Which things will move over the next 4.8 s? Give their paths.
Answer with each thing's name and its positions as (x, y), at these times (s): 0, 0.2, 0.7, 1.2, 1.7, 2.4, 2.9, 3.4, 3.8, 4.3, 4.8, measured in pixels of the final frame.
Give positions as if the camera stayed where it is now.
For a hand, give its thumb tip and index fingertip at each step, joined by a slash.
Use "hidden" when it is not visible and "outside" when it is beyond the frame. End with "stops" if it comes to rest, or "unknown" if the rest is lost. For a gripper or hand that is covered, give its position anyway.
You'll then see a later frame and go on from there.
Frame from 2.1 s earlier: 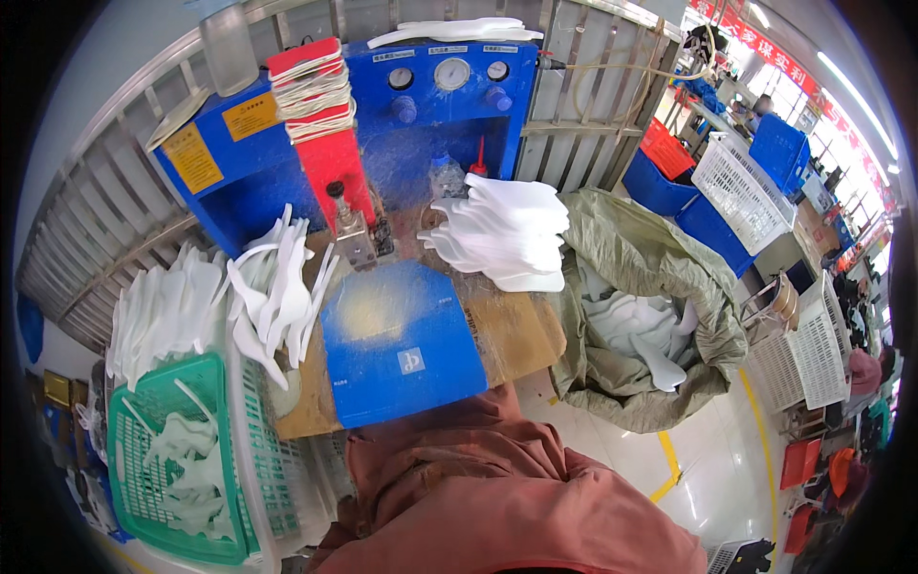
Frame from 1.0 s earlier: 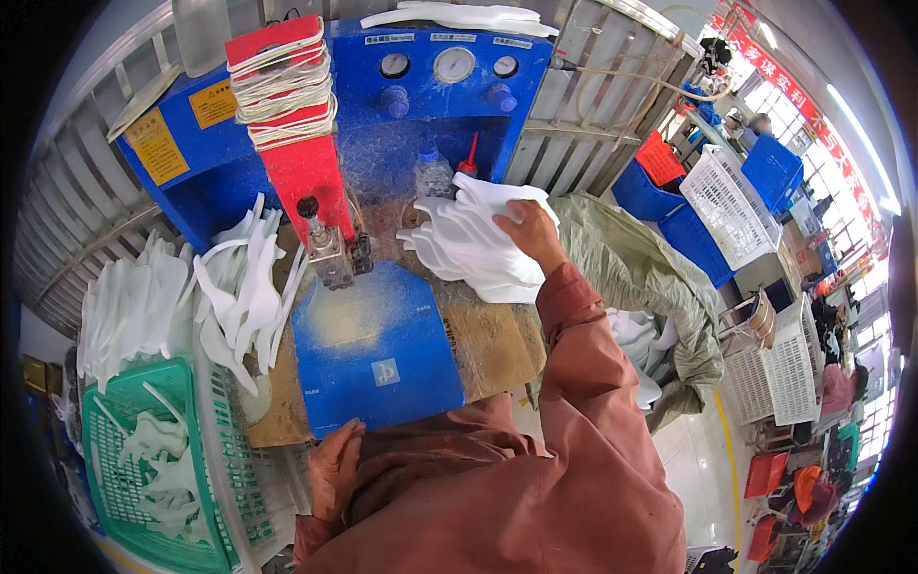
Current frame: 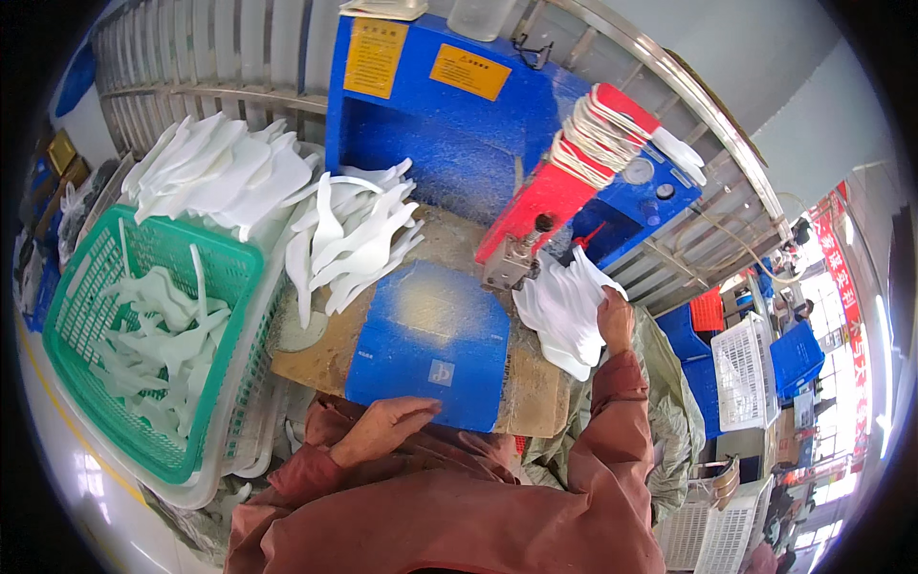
wide white foam panel: (595, 281) (638, 276) (515, 354) (426, 382) (394, 345) (434, 322) (467, 306) (473, 319) (498, 334) (519, 351) (466, 373)
left hand: (428, 418)/(436, 406) (416, 417)/(425, 403) (457, 389)/(463, 364) (386, 380)/(389, 356) (341, 337)/(339, 307) (382, 304)/(386, 278) (411, 287)/(414, 275) (413, 294)/(417, 278) (442, 308)/(444, 296) (460, 332)/(467, 316) (371, 317)/(367, 295)
right hand: (606, 301)/(604, 285) (652, 291)/(656, 280) (526, 400)/(528, 378) (485, 375)/(477, 361) (454, 334)/(445, 317) (489, 317)/(482, 299) (521, 304)/(511, 289) (528, 321)/(518, 306) (546, 339)/(540, 323) (563, 362)/(558, 350) (514, 378)/(506, 373)

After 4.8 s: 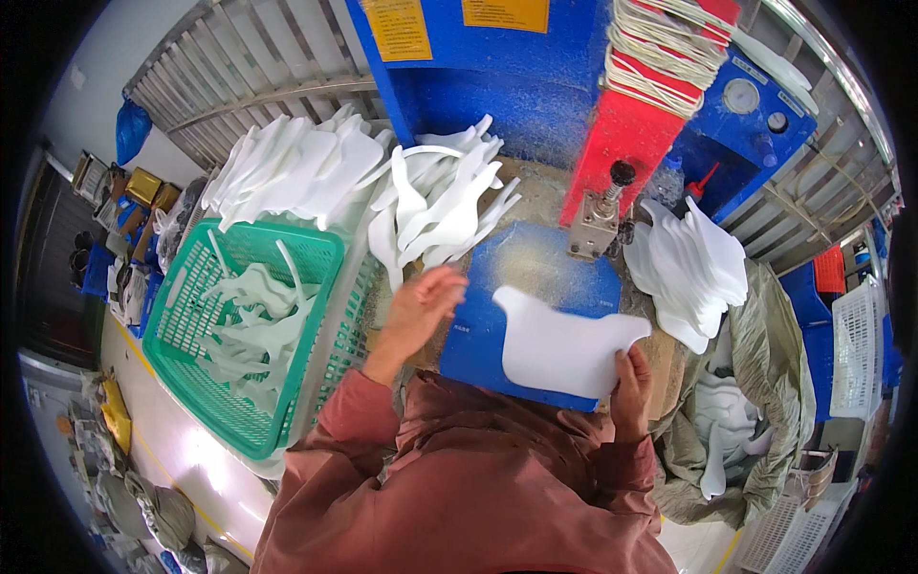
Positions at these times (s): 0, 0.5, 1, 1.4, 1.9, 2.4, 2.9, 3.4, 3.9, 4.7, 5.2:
wide white foam panel: (564, 350) (552, 357) (552, 357) (552, 357) (552, 357) (552, 357) (552, 357) (552, 357) (552, 357) (558, 366) (555, 368)
narrow curved white foam strip: (458, 220) (455, 219) (448, 213) (533, 392) (544, 394) (554, 355) (554, 344) stops
left hand: (460, 291)/(458, 267) (432, 257)/(433, 226) (417, 247)/(419, 221) (455, 383)/(471, 372) (495, 370)/(506, 355) (484, 334)/(489, 321) (485, 323)/(487, 314) (489, 321)/(486, 317) (497, 316)/(497, 303) (518, 335)/(522, 322) (516, 335)/(521, 323)
right hand: (622, 352)/(615, 345) (615, 371)/(616, 366) (600, 371)/(600, 361) (514, 426)/(508, 382) (538, 425)/(537, 383) (549, 391)/(549, 351) (542, 372)/(541, 340) (544, 369)/(538, 338) (544, 360)/(538, 342) (604, 341)/(604, 336) (598, 335)/(596, 331)

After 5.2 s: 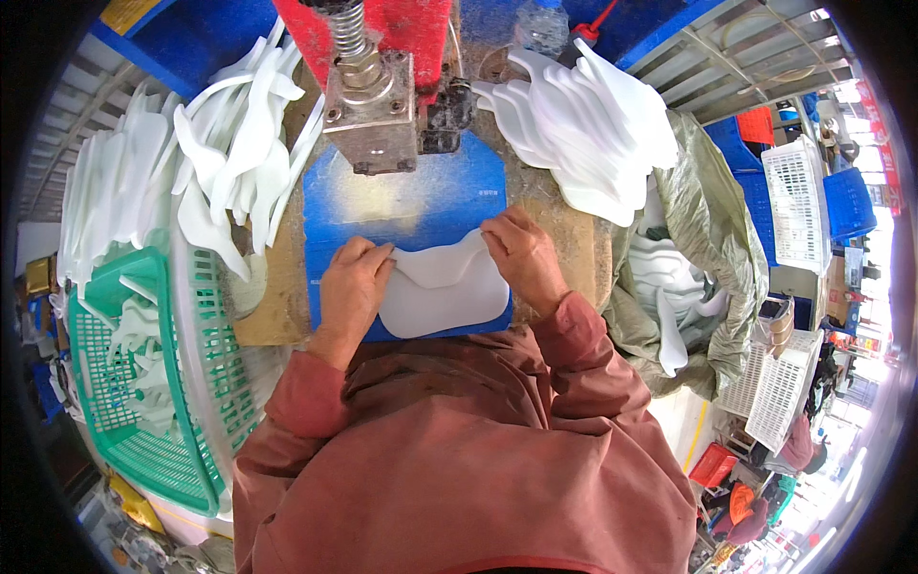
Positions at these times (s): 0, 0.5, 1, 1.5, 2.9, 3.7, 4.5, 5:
wide white foam panel: (445, 294) (441, 297) (442, 289) (442, 289) (459, 277) (504, 309) (488, 328) (130, 318)
narrow curved white foam strip: (436, 267) (436, 266) (433, 262) (431, 262) (443, 250) (521, 296) (478, 325) (96, 338)
left hand: (388, 264)/(388, 248) (422, 274)/(426, 249) (464, 276)/(470, 250) (462, 276)/(470, 250) (462, 259)/(455, 221) (424, 330)/(431, 295) (406, 364)/(406, 324) (119, 431)/(106, 407)
right hand: (489, 234)/(485, 229) (481, 235)/(479, 226) (511, 237)/(512, 231) (516, 232)/(517, 225) (506, 232)/(503, 225) (580, 298)/(568, 278) (543, 328)/(531, 295) (489, 309)/(478, 294)

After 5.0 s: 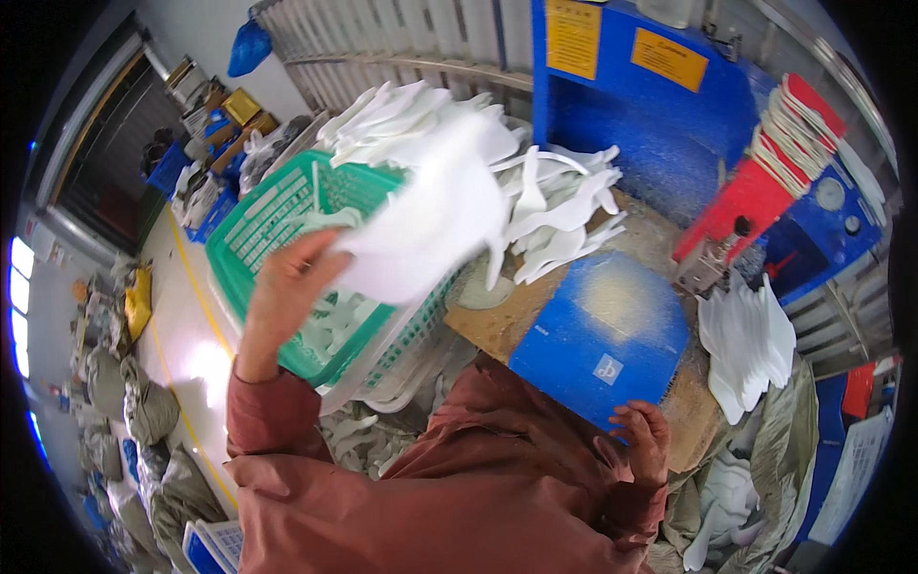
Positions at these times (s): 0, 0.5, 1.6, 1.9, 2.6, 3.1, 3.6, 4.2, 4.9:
wide white foam panel: (430, 222) (524, 319) (354, 95) (361, 124) hidden hidden hidden hidden hidden
narrow curved white foam strip: (410, 201) (528, 298) hidden hidden hidden hidden hidden hidden hidden
wide white foam panel: (777, 330) (777, 330) (777, 330) (777, 330) (777, 330) (821, 344) (626, 350) (588, 330) (600, 316)
left hand: (348, 258)/(345, 236) (463, 300)/(467, 282) (321, 107)/(318, 103) (318, 114)/(315, 100) (510, 253)/(536, 236) (652, 397)/(670, 359) (599, 350)/(608, 330) (545, 321)/(551, 289) (555, 301)/(563, 268)
right hand: (637, 416)/(633, 404) (625, 436)/(621, 417) (631, 421)/(624, 415) (743, 396)/(751, 386) (760, 332)/(763, 340) (808, 392)/(820, 379) (674, 402)/(693, 379) (647, 334)/(646, 317) (662, 323)/(658, 303)

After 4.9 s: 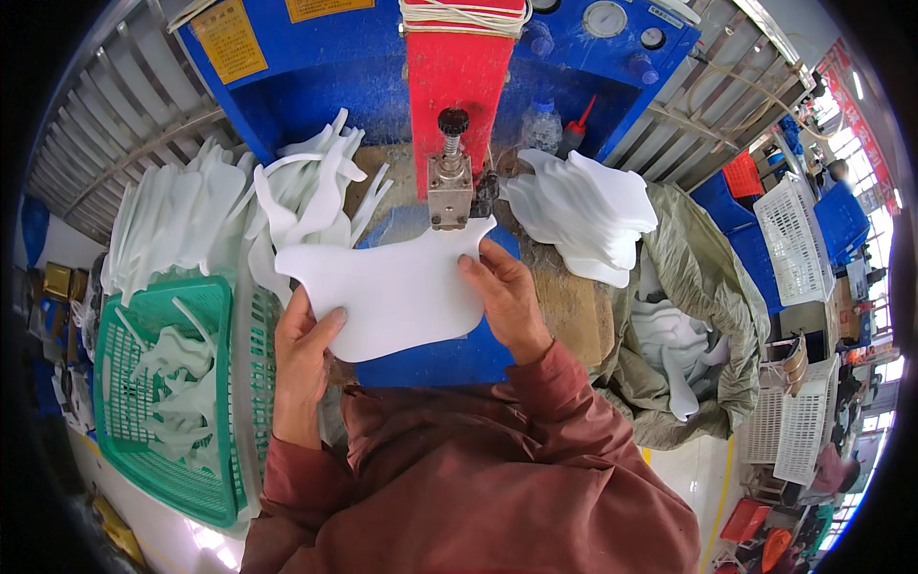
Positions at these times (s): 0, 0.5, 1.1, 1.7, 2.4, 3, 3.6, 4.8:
wide white foam panel: (399, 294) (449, 268) (446, 269) (502, 285) (486, 322) (463, 348) stops
narrow curved white foam strip: (321, 205) (321, 205) (321, 205) (321, 205) (321, 205) (316, 191) (305, 175) (473, 350)
left hand: (342, 314)/(333, 274) (392, 285)/(389, 245) (385, 282)/(378, 242) (442, 298)/(431, 250) (395, 310)/(388, 281) (295, 233)/(298, 206) (306, 221)/(291, 203) (399, 353)/(397, 335)
right hand: (465, 261)/(452, 241) (523, 242)/(508, 226) (519, 237)/(502, 223) (573, 268)/(561, 252) (553, 305)/(542, 293) (535, 338)/(533, 326) (516, 346)/(511, 330) (470, 384)/(454, 345)

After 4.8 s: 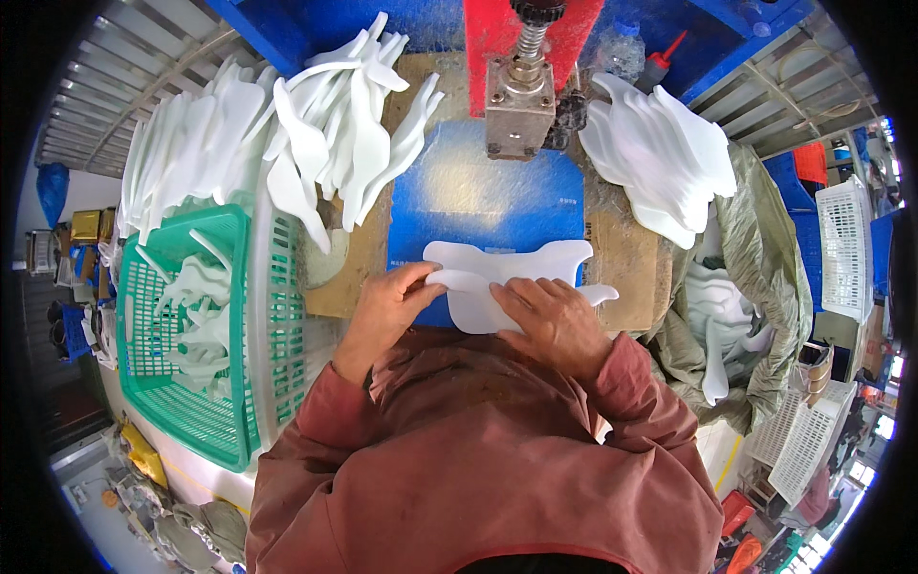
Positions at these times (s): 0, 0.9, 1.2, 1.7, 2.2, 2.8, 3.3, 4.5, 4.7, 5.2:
narrow curved white foam strip: (519, 298) (512, 265) (511, 264) (508, 263) (518, 271) (510, 267) stops
left hand: (434, 290)/(434, 269) (431, 257)/(429, 246) (433, 253)/(427, 242) (440, 246)/(439, 228) (482, 265)/(487, 243) (503, 277)/(502, 252) (533, 272)/(539, 253) (534, 276)/(540, 256) (534, 276)/(541, 255) (542, 273)/(544, 259)
right hand: (509, 334)/(498, 290) (496, 295)/(489, 263) (495, 289)/(489, 264) (494, 275)/(492, 265) (568, 274)/(568, 258) (559, 252)/(560, 241) (556, 250)/(558, 240) (585, 247)/(587, 248) (584, 246)/(589, 245) (589, 245)/(595, 245)

